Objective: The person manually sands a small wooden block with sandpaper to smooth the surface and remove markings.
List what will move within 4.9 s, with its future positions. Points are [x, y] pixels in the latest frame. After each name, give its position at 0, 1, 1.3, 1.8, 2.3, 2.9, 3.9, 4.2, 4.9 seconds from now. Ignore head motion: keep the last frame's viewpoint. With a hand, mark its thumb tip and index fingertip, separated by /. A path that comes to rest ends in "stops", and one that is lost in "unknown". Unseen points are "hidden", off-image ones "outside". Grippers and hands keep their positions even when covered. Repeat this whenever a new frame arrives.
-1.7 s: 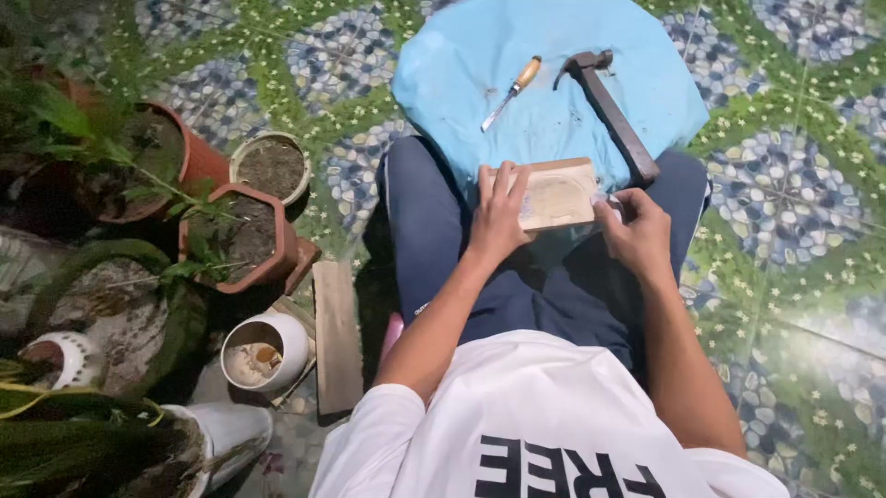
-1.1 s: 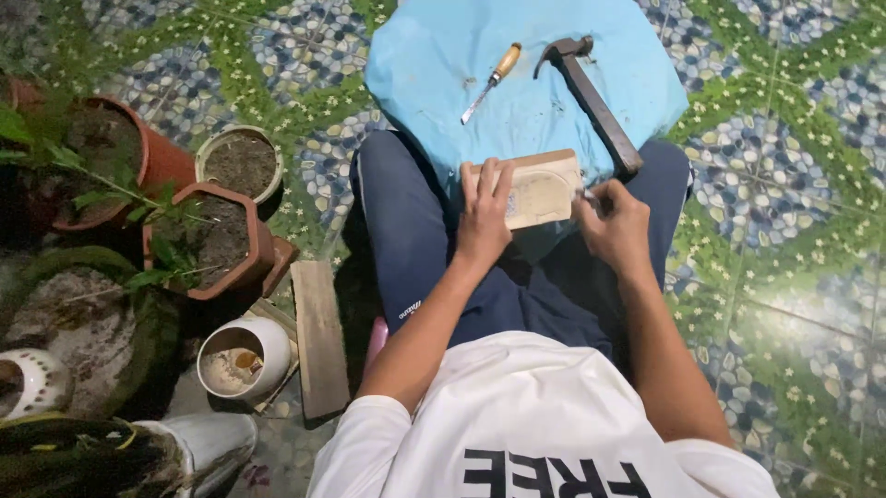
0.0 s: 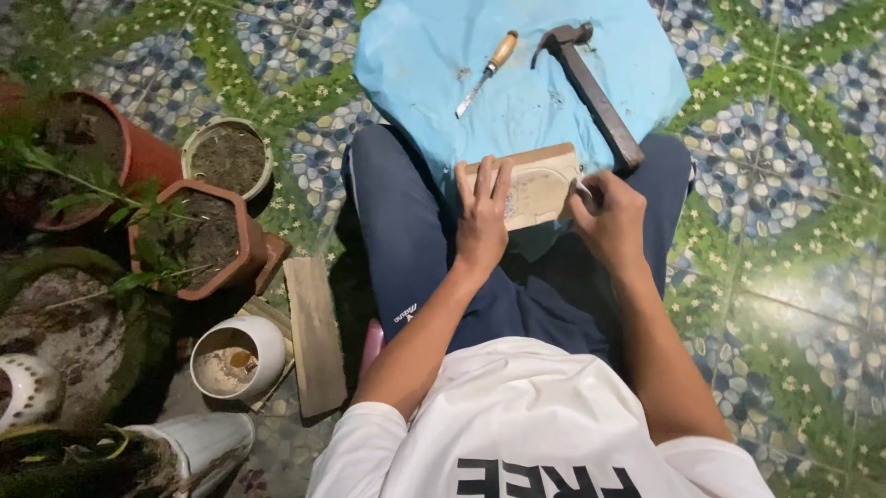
folded piece of sandpaper: [580, 188] [569, 174] [571, 178] [558, 165] hidden hidden [572, 168] [579, 175] [592, 190]
left hand: [483, 216]/[506, 166] [487, 212]/[505, 164] [488, 214]/[505, 165] [488, 217]/[503, 168] [488, 211]/[505, 163] [487, 211]/[503, 164] [486, 210]/[503, 163] [487, 213]/[504, 164] [486, 197]/[421, 181]
right hand: [577, 193]/[585, 189] [569, 182]/[571, 173] [573, 185]/[571, 175] [556, 169]/[552, 168] [557, 166]/[548, 163] [559, 159]/[542, 153] [567, 171]/[567, 165] [575, 181]/[580, 174] [580, 191]/[590, 189]

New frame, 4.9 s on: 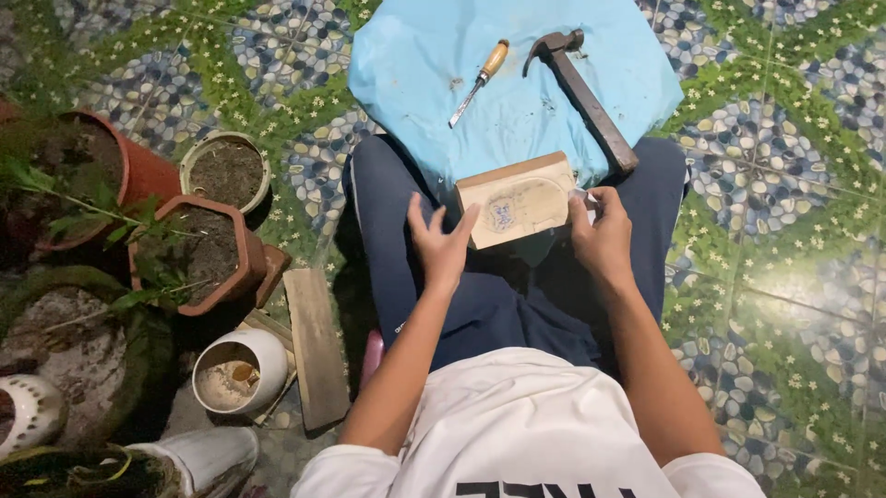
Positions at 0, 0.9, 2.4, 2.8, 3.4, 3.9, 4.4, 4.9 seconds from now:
left hand: [480, 210]/[416, 194] [500, 213]/[492, 234] [499, 204]/[484, 235] [498, 206]/[480, 234] [499, 208]/[486, 241] [499, 208]/[489, 240] stops

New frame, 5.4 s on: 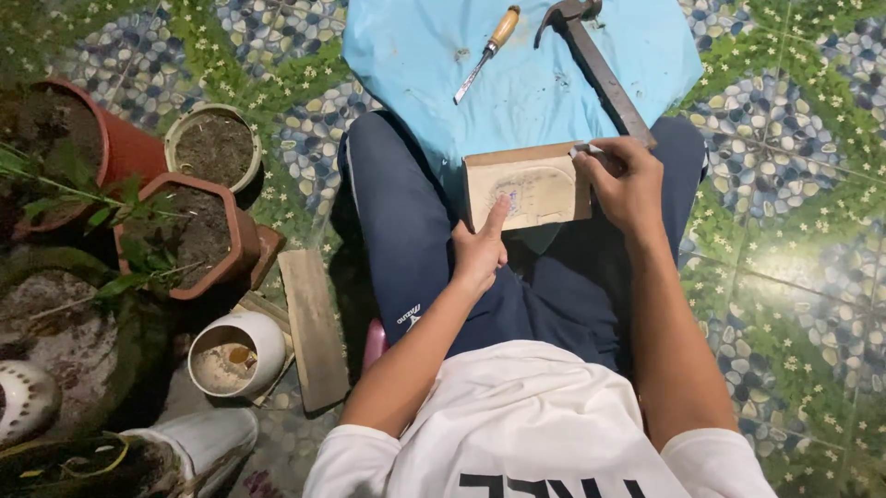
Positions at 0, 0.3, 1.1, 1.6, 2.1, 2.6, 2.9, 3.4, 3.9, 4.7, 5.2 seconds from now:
small wooden block with markings: [526, 187] [526, 188] [503, 210] [503, 213] [495, 210] stops
folded piece of sandpaper: [581, 154] [524, 152] [522, 164] [522, 174] [498, 171] [494, 169] [490, 164] [495, 167] [499, 171] [485, 168] [500, 175]
left hand: [509, 196]/[497, 220] [520, 200]/[497, 219] [458, 177]/[459, 184] [437, 178]/[461, 197] [442, 165]/[449, 181] stops
right hand: [579, 157]/[589, 146] [537, 167]/[524, 147] [519, 175]/[517, 162] [521, 182]/[517, 171] [499, 176]/[499, 166] [494, 168]/[494, 166] [499, 182]/[490, 164] [502, 171]/[495, 166] [508, 178]/[501, 168] [495, 175]/[486, 166] [508, 179]/[497, 173]

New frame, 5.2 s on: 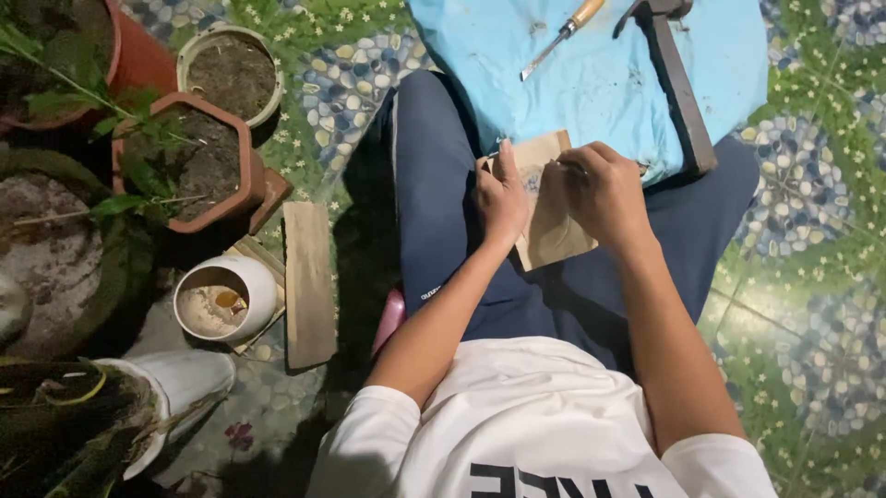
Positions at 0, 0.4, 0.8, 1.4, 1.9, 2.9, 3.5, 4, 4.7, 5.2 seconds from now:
small wooden block with markings: [544, 199] [543, 199] [544, 200] [601, 187] [624, 133] [637, 102] [631, 113] [635, 107] stops
folded piece of sandpaper: [559, 165] [576, 186] [582, 195] [682, 170] [697, 108] [654, 151] [629, 140] [616, 168] [645, 176] [646, 176]
left hand: [504, 142]/[496, 157] [498, 150]/[503, 166] [497, 149]/[502, 166] [554, 168]/[544, 193] [568, 190]/[549, 182] [608, 176]/[603, 57] [597, 168]/[595, 75] [610, 154]/[597, 71] [613, 146]/[598, 67] [619, 143]/[599, 69]
right hand: [566, 170]/[558, 162] [574, 189]/[571, 183] [579, 197]/[579, 190] [671, 163]/[671, 168] [689, 102]/[696, 108] [645, 157]/[654, 149] [631, 150]/[623, 135] [616, 188]/[621, 149] [647, 197]/[653, 159] [648, 197]/[655, 156]

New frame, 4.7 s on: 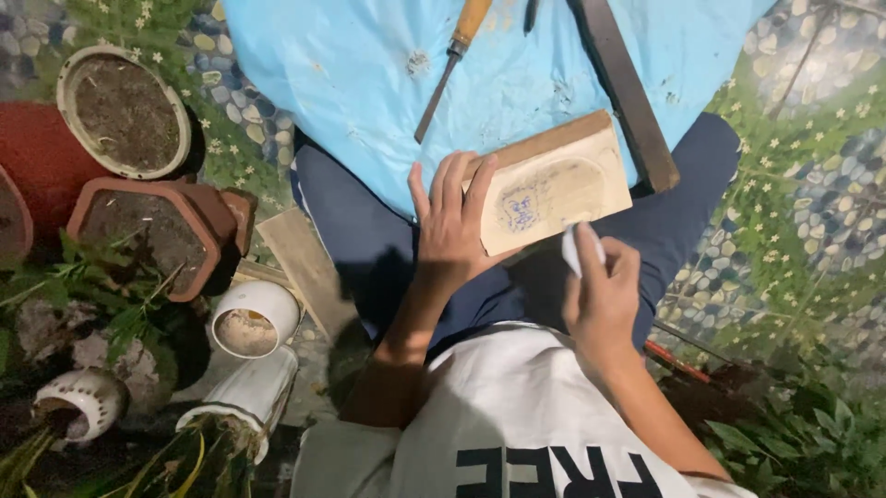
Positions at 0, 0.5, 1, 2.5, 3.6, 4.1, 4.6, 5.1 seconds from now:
small wooden block with markings: [550, 184] [552, 183] [555, 184] [552, 185] [551, 184] [555, 191] [555, 204] [550, 207]
folded piece of sandpaper: [576, 248] [579, 240] [577, 242] [562, 274] [530, 249] [518, 285] [556, 294] [597, 256]
left hand: [533, 233]/[492, 158] [537, 233]/[494, 157] [541, 236]/[496, 159] [539, 240]/[494, 161] [518, 234]/[492, 163] [536, 243]/[500, 164] [540, 246]/[504, 176] [537, 247]/[496, 182]
right hand: [581, 271]/[583, 230] [585, 258]/[586, 222] [581, 257]/[584, 220] [574, 293]/[567, 260] [550, 303]/[547, 256] [537, 307]/[521, 278] [548, 297]/[586, 320] [590, 266]/[584, 251]

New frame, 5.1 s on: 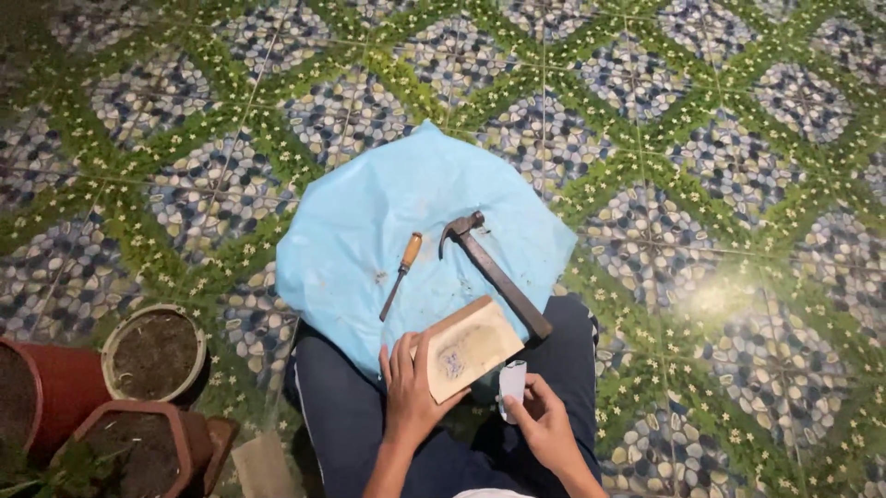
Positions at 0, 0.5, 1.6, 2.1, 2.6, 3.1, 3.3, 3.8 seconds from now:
folded piece of sandpaper: [512, 387] [510, 369] [497, 384] [497, 382] [495, 379] [552, 373] [549, 358] [531, 370]
right hand: [509, 395]/[504, 387] [509, 378]/[506, 380] [499, 378]/[501, 389] [503, 378]/[504, 390] [497, 374]/[500, 387] [542, 381]/[534, 379] [535, 362]/[527, 351] [532, 365]/[536, 378]

